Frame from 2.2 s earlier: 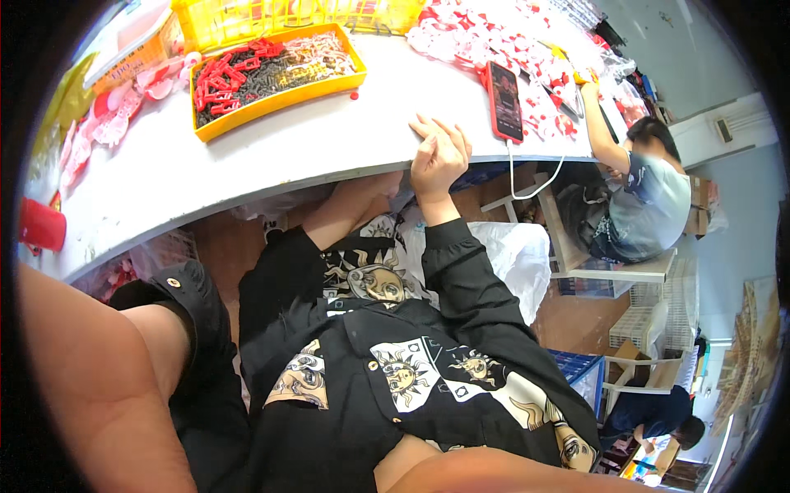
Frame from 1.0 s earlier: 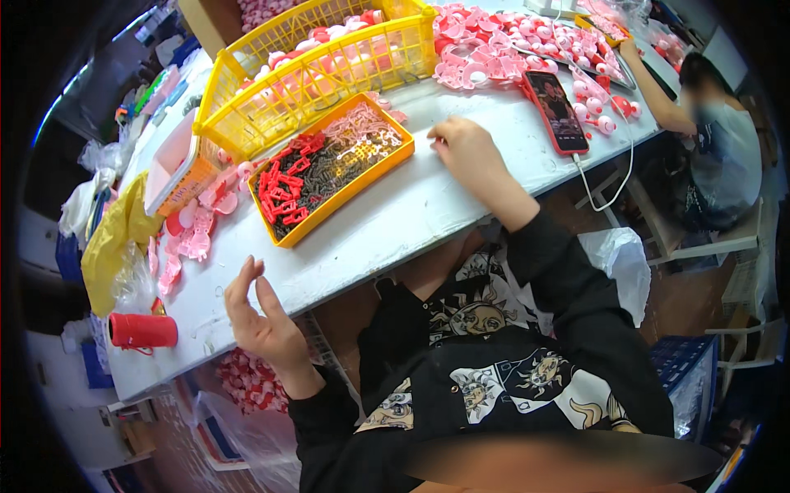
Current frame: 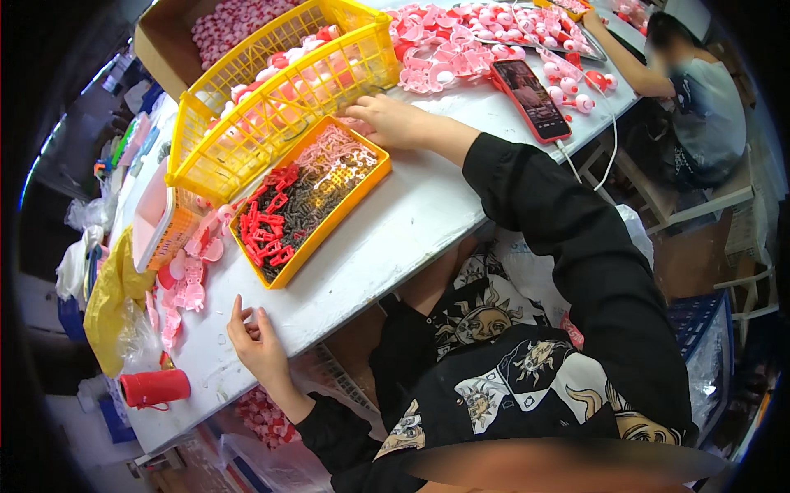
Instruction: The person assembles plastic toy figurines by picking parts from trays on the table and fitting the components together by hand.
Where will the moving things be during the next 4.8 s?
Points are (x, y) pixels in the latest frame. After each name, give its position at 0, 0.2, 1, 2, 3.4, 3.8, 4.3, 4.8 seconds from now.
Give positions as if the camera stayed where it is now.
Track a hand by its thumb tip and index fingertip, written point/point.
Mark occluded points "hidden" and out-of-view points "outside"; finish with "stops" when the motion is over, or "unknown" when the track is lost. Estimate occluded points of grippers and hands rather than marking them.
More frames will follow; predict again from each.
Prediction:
round pink toy piece: hidden hidden (361, 106) (339, 115) (372, 87) (372, 79) (373, 69) (348, 68)
round pink toy piece: hidden hidden (388, 109) (388, 109) (388, 109) (388, 109) (380, 83) (351, 81)
left hand: (258, 312)/(239, 296) (262, 313)/(241, 296) (298, 159)/(299, 147) (339, 106)/(345, 103) (375, 94)/(369, 91) (390, 103)/(388, 103) (384, 78)/(379, 74) (363, 75)/(355, 74)
right hand: (362, 135)/(346, 120) (357, 126)/(347, 116) (403, 66)/(378, 64) (380, 86)/(371, 75) (398, 94)/(390, 91) (396, 85)/(392, 79) (396, 63)/(390, 62) (382, 64)/(365, 67)

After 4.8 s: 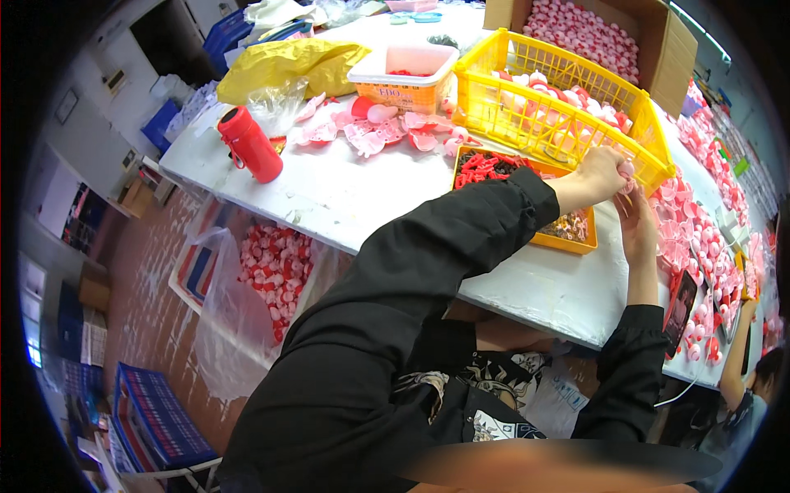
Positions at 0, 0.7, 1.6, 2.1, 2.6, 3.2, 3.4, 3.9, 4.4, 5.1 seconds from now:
round pink toy piece: (626, 169) (391, 60) hidden hidden hidden hidden hidden hidden hidden hidden
pink ball toy head with red stem: hidden hidden hidden hidden hidden hidden hidden hidden (702, 241) (594, 221)
left hand: (627, 183)/(624, 176) (395, 60)/(392, 56) (400, 179)/(405, 172) (434, 215)/(420, 235) (438, 220)/(425, 236) (442, 223)/(428, 237) stops
right hand: (640, 191)/(629, 179) (615, 190)/(603, 178) (602, 192)/(605, 183) (637, 272)/(650, 257) (688, 359)/(707, 357) (689, 326)/(696, 310) (691, 321)/(699, 314) (698, 308)/(704, 294) (689, 241)/(702, 226) (701, 242)/(716, 232)

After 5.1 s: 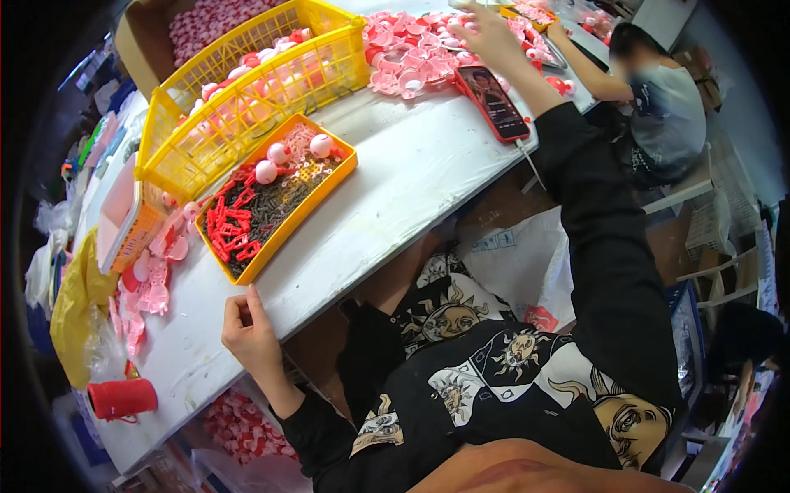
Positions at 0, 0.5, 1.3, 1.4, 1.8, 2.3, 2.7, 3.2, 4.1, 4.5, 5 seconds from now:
pink ball toy head with red stem: hidden hidden hidden (481, 49) (291, 118) (299, 141) stops
pink ball toy head with red stem: hidden hidden hidden hidden hidden hidden (464, 53) (386, 50) (296, 172) stops
pink pig figurine shell: hidden hidden hidden hidden hidden hidden hidden hidden hidden (406, 159) (373, 281)
right hand: (448, 35)/(454, 14) (499, 79)/(493, 68) (489, 64)/(484, 54) (486, 52)/(482, 43) (301, 129)/(286, 114) (465, 38)/(466, 35) (461, 61)/(455, 52) (390, 60)/(387, 46) (425, 63)/(417, 40) (404, 144)/(387, 146) (374, 283)/(352, 275)

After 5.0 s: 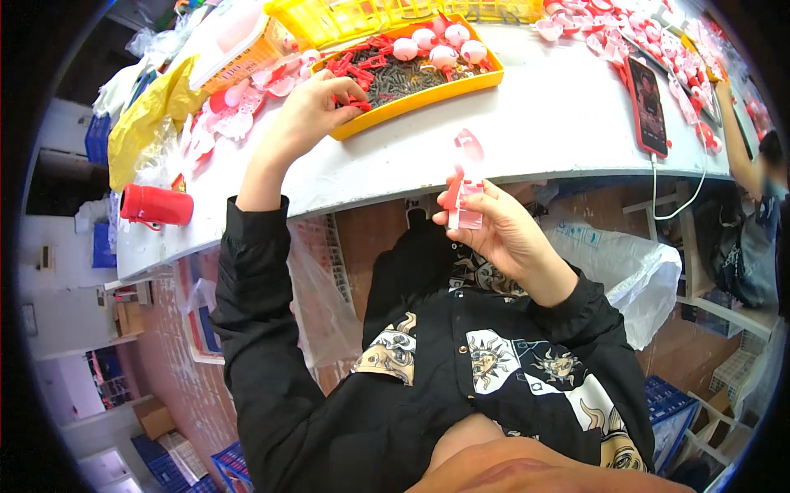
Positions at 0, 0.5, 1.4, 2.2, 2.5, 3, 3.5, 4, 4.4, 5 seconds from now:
pink ball toy head with red stem: (443, 57) (443, 57) (443, 57) (422, 54) (395, 91) (436, 144) (462, 161) (469, 156) (473, 171) (464, 157)
pink pig figurine shell: (467, 191) (454, 184) (490, 172) (490, 164) (480, 170) (461, 190) (466, 195) (471, 191) (468, 209) (469, 191)
red plastic lever: (355, 105) (424, 153) hidden (490, 170) (480, 178) (462, 195) (467, 198) (473, 195) (468, 215) (475, 198)
left hand: (355, 111)/(362, 97) (411, 155)/(412, 141) (485, 171)/(488, 162) (414, 60)/(410, 37) (389, 104)/(384, 60) (440, 166)/(423, 117) (461, 179)/(456, 135) (460, 170)/(465, 131) (456, 191)/(456, 155) (458, 196)/(466, 175)
right hand: (467, 192)/(448, 176) (483, 184)/(447, 172) (520, 172)/(484, 164) (523, 170)/(483, 156) (514, 175)/(474, 162) (496, 192)/(454, 179) (499, 197)/(461, 180) (502, 196)/(466, 175) (504, 211)/(465, 189) (500, 187)/(460, 180)

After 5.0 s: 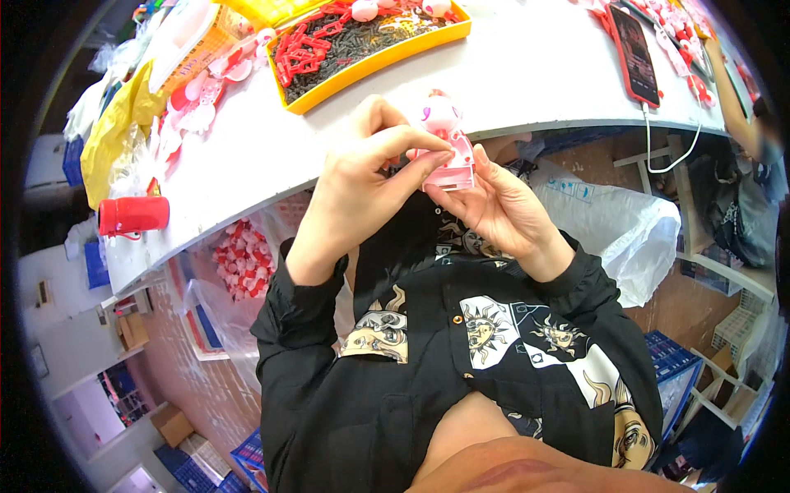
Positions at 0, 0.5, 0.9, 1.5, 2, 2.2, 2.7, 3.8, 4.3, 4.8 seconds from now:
pink ball toy head with red stem: (438, 117) (432, 113) (456, 96) (459, 93) (457, 89) (456, 81) (458, 78) (450, 80) (469, 79) (473, 80)
pink pig figurine shell: (447, 153) (451, 156) (463, 130) (464, 127) (458, 122) (454, 112) (456, 121) (452, 119) (468, 110) (472, 112)
red plastic lever: (454, 159) (459, 145) (463, 135) (464, 132) (458, 127) (454, 116) (459, 119) (452, 121) (468, 115) (473, 117)
small pink toy arm: hidden hidden hidden hidden (463, 56) (463, 59) (482, 98) (475, 102) (492, 103) (497, 105)
left hand: (434, 159)/(440, 136) (439, 161)/(440, 151) (394, 55)/(397, 43) (387, 18)/(386, 12) (445, 54)/(447, 39) (453, 65)/(454, 50) (459, 101)/(476, 88) (461, 99)/(464, 83) (413, 22)/(413, 15) (397, 21)/(394, 15)
right hand: (481, 146)/(437, 142) (488, 150)/(438, 148) (500, 132)/(454, 127) (504, 129)/(458, 126) (497, 123)/(453, 117) (495, 117)/(451, 108) (489, 117)/(452, 108) (487, 120)/(454, 110) (504, 118)/(467, 110) (512, 121)/(472, 111)

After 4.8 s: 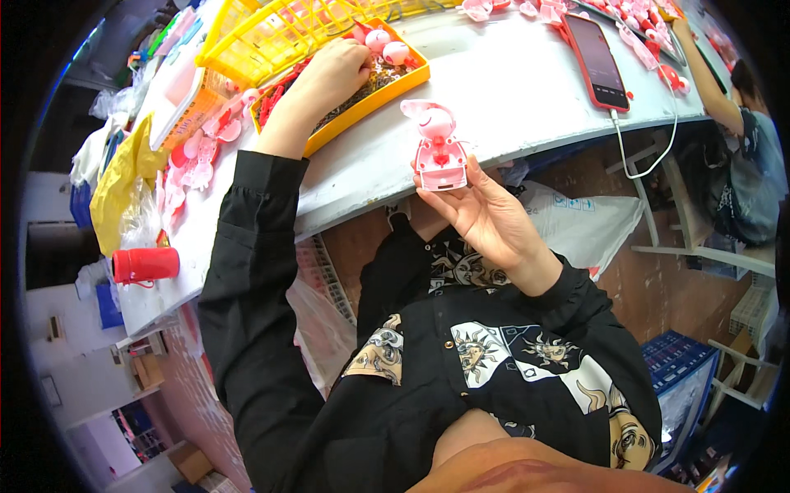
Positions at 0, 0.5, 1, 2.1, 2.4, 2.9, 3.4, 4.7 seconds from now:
pink ball toy head with red stem: (434, 123) (434, 128) (400, 155) (398, 165) (397, 167) (428, 145) (451, 141) (427, 159)
pink pig figurine shell: (439, 154) (437, 161) (415, 188) (414, 198) (414, 201) (430, 182) (446, 176) (424, 198)
red plastic lever: (441, 159) (438, 165) (417, 192) (416, 202) (416, 205) (431, 187) (446, 182) (423, 199)
small pink toy arm: (462, 143) (459, 146) (433, 169) (434, 177) (434, 179) (460, 170) (478, 170) (449, 185)
small pink toy arm: hidden (350, 49) (388, 181) (385, 197) (387, 197) (405, 170) (424, 160) hidden
left hand: (366, 70)/(363, 65) (346, 61)/(346, 48) (371, 196)/(372, 184) (365, 216)/(381, 198) (367, 219)/(381, 199) (310, 161)/(315, 148) (356, 73)/(356, 66) (399, 201)/(412, 178)
right hand: (477, 157)/(440, 153) (474, 163)/(437, 156) (456, 180)/(415, 184) unknown

